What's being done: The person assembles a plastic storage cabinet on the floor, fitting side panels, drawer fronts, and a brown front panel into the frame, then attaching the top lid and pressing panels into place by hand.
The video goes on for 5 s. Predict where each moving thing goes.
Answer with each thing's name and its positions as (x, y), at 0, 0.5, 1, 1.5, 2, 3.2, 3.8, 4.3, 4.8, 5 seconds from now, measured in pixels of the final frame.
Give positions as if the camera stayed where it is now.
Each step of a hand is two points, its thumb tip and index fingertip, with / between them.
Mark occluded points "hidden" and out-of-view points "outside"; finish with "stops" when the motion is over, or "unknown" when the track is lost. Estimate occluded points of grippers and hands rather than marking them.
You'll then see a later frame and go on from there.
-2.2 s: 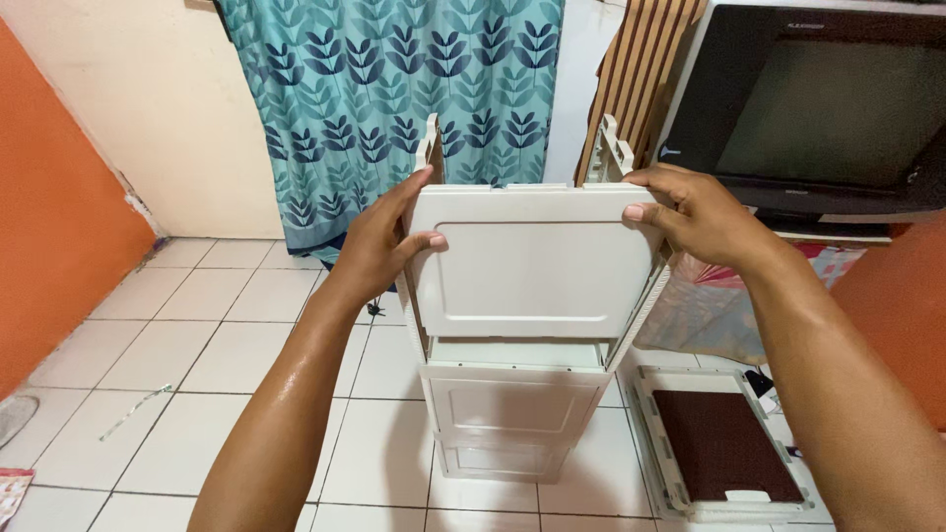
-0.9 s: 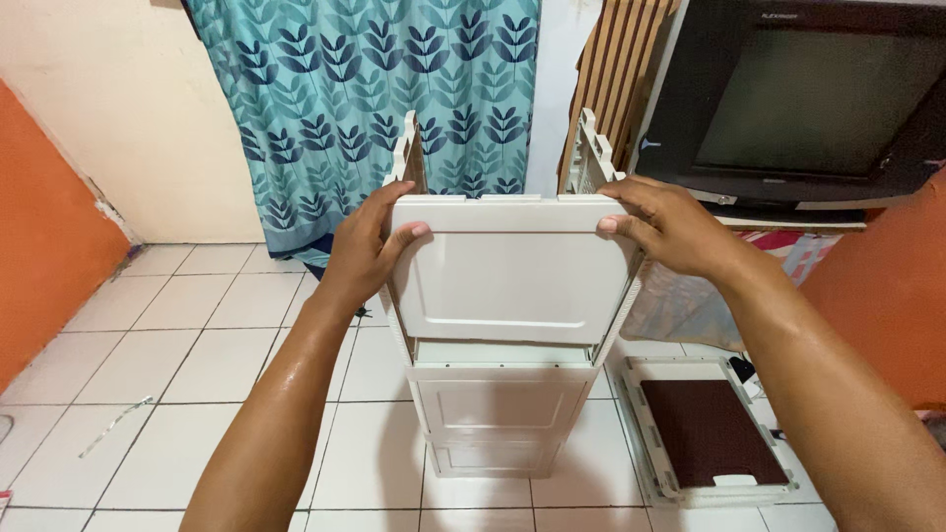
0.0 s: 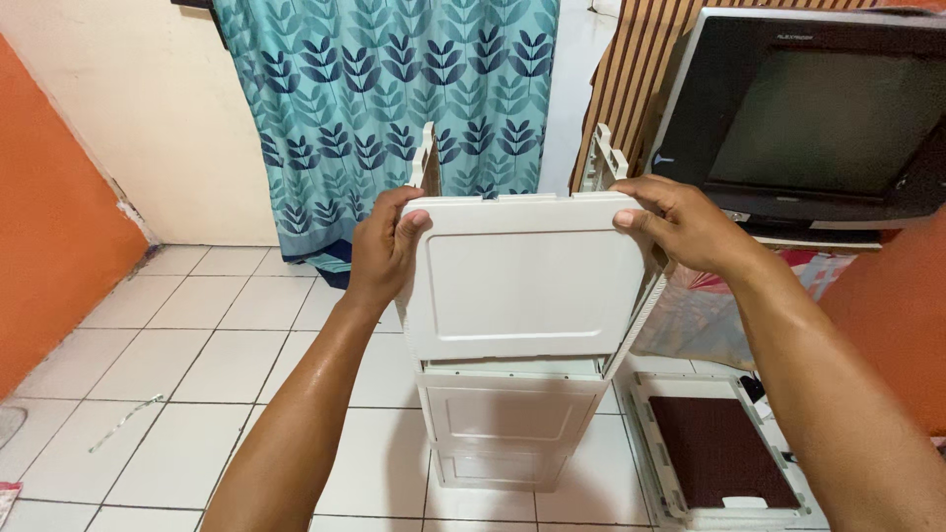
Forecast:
white plastic back panel: (523, 281) (526, 279) (522, 282) (515, 286) (517, 291) (514, 307) (514, 315) stops
left hand: (424, 214)/(417, 196) (435, 218)/(420, 193) (425, 292)/(430, 203) (433, 248)/(432, 212) (429, 237)/(429, 210) (438, 260)/(430, 251) (444, 265)/(437, 248) (449, 263)/(442, 241) (370, 285)/(391, 257) (382, 289)/(417, 269)
right hand: (615, 218)/(610, 196) (613, 222)/(610, 200) (612, 231)/(609, 206) (605, 239)/(604, 215) (603, 242)/(605, 218) (596, 272)/(602, 256) (600, 287)/(605, 264) (602, 291)/(612, 270) (618, 307)/(637, 276) (620, 309)/(624, 290)

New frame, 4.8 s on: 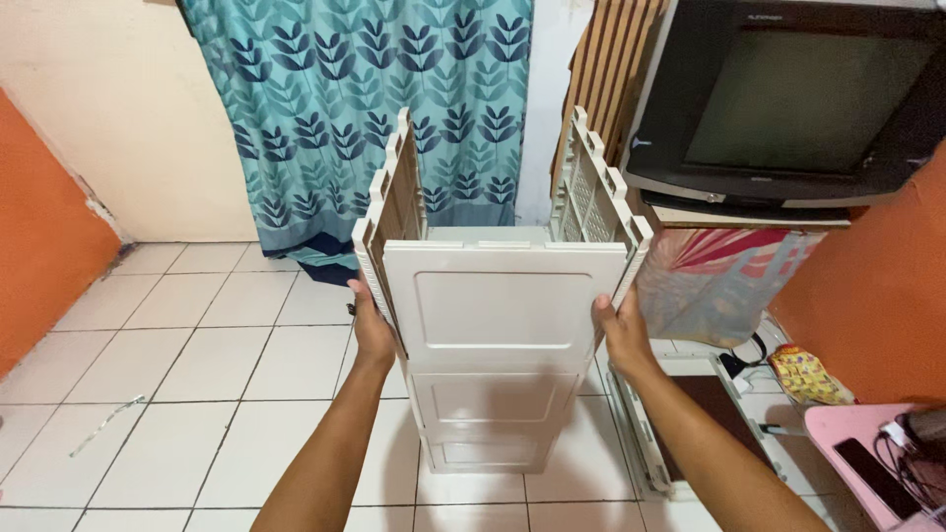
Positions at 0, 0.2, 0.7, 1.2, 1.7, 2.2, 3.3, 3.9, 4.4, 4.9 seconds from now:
left hand: (351, 282)/(372, 252) (364, 284)/(399, 263) (365, 279)/(404, 267) (388, 291)/(408, 284) (352, 265)/(360, 228) (362, 268)/(374, 224) (352, 269)/(372, 250) (374, 278)/(409, 273) (360, 324)/(380, 322) (377, 298)/(388, 292)
right hand: (601, 294)/(619, 263) (603, 296)/(607, 276) (612, 300)/(600, 287) (618, 308)/(595, 295) (557, 262)/(598, 217) (407, 267)/(434, 251) (709, 196)/(700, 183) (614, 292)/(585, 290) (629, 325)/(608, 323) (615, 302)/(602, 299)

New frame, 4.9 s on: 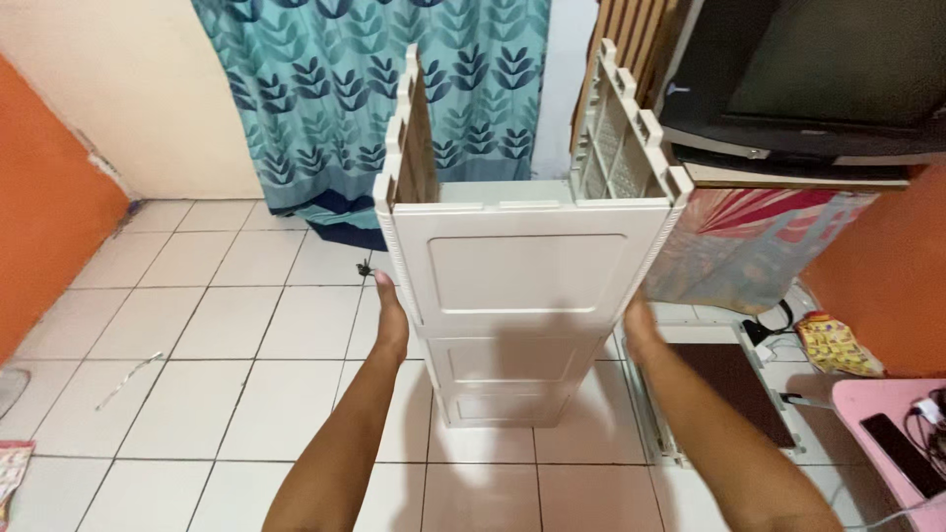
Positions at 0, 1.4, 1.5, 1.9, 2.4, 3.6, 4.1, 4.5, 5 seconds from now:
white plastic back panel: (525, 272) (495, 281) (472, 274) (439, 252) (400, 251) (358, 136) (363, 133) (356, 136) (441, 125)
white plastic storage cabinet: (517, 313) (502, 316) (489, 312) (489, 294) (489, 295) (466, 283) (452, 272) (446, 277) (470, 274)
left hand: (380, 270)/(392, 263) (399, 247)/(354, 224) (384, 227)/(340, 208) (609, 281)/(588, 210) (525, 277)/(531, 235) (405, 302)/(346, 289) (485, 319)/(412, 302) (447, 346)/(383, 311) (402, 331)/(381, 294)
right hand: (633, 273)/(618, 269) (656, 183)/(616, 191) (633, 199)/(591, 194) (634, 153)/(645, 128) (637, 202)/(629, 200) (577, 314)/(563, 323) (532, 272)/(547, 262) (543, 251)/(583, 233) (560, 290)/(568, 276)

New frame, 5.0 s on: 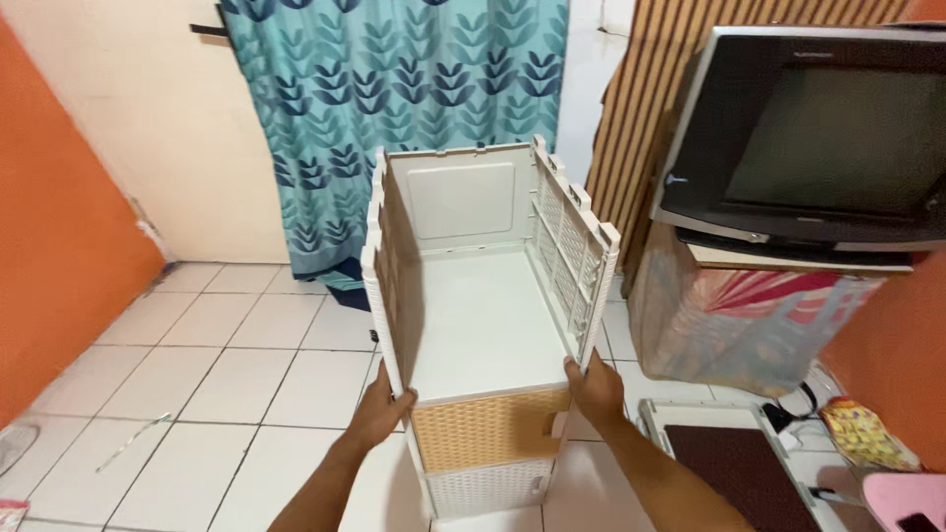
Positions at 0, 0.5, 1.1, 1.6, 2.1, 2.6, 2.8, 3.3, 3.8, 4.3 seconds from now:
white plastic back panel: (461, 201) (493, 199) stops
brown woven door panel: (736, 479) (736, 479) (736, 479) (736, 479) (735, 478) (791, 446) (789, 393) (831, 294) (797, 173) (508, 270)
left hand: (410, 394)/(394, 355) (414, 380)/(404, 354) (501, 418)/(480, 398) (670, 473)/(674, 450) (633, 479)/(638, 458) (656, 467)/(656, 439) (678, 430)/(656, 393) (654, 325)/(620, 267) (565, 253)/(536, 196) (398, 316)/(376, 276)
right hand: (569, 361)/(578, 347) (574, 373)/(587, 361) (569, 389)/(577, 370) (718, 525)/(739, 529) (728, 529)/outside (810, 505)/(853, 497) (833, 479)/(884, 464) (937, 392)/outside outside (606, 257)/(651, 188)

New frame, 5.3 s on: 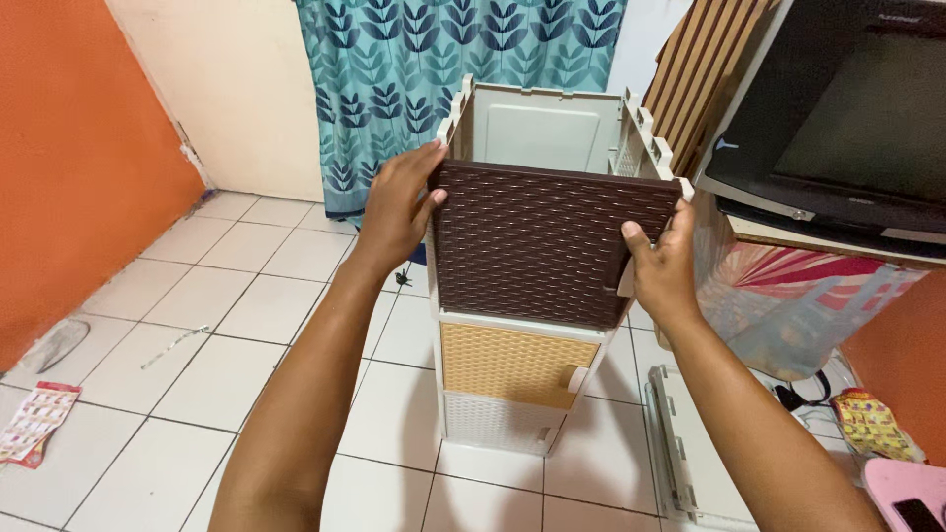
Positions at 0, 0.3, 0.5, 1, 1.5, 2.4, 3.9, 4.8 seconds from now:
left hand: (442, 198)/(441, 151) (439, 196)/(434, 150) (439, 205)/(440, 161) (438, 202)/(446, 166) (435, 195)/(447, 170) (425, 194)/(446, 169) (441, 298)/(434, 273) (441, 302)/(442, 286)
right hand: (624, 223)/(653, 193) (625, 232)/(661, 199) (621, 237)/(653, 204) (617, 242)/(649, 213) (617, 240)/(649, 211) (612, 241)/(645, 212) (500, 231)/(502, 167) (498, 246)/(500, 195)

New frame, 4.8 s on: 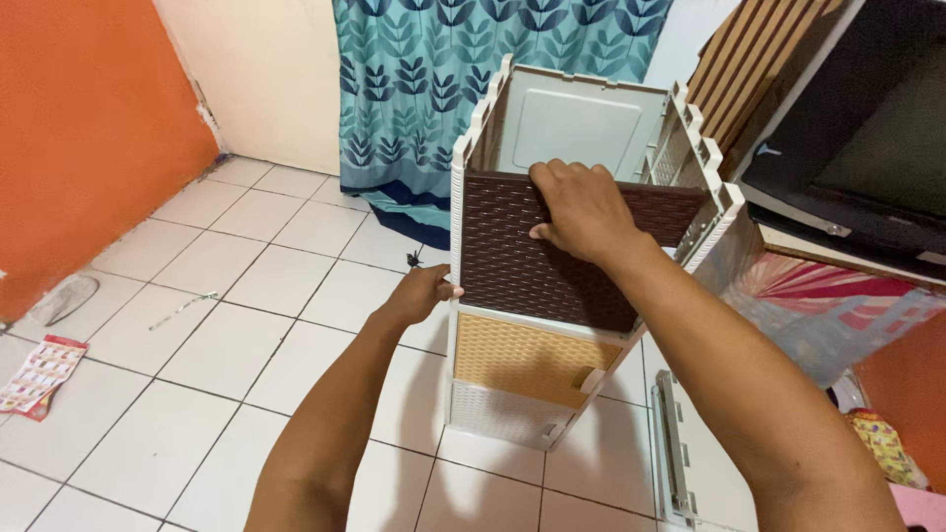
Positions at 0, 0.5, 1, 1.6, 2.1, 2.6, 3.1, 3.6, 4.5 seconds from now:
left hand: (461, 290)/(462, 274) (468, 263)/(466, 229) (510, 218)/(472, 163) (605, 219)/(582, 200) (606, 220)/(581, 200) (600, 227)/(587, 188) (495, 169)/(478, 165) (505, 173)/(432, 146) (547, 204)/(482, 166)
right hand: (530, 238)/(537, 185) (522, 233)/(522, 172) (541, 210)/(527, 159) (633, 239)/(649, 213) (633, 247)/(648, 216) (660, 223)/(707, 163) (663, 240)/(729, 195) (671, 235)/(721, 196) (673, 248)/(703, 214)

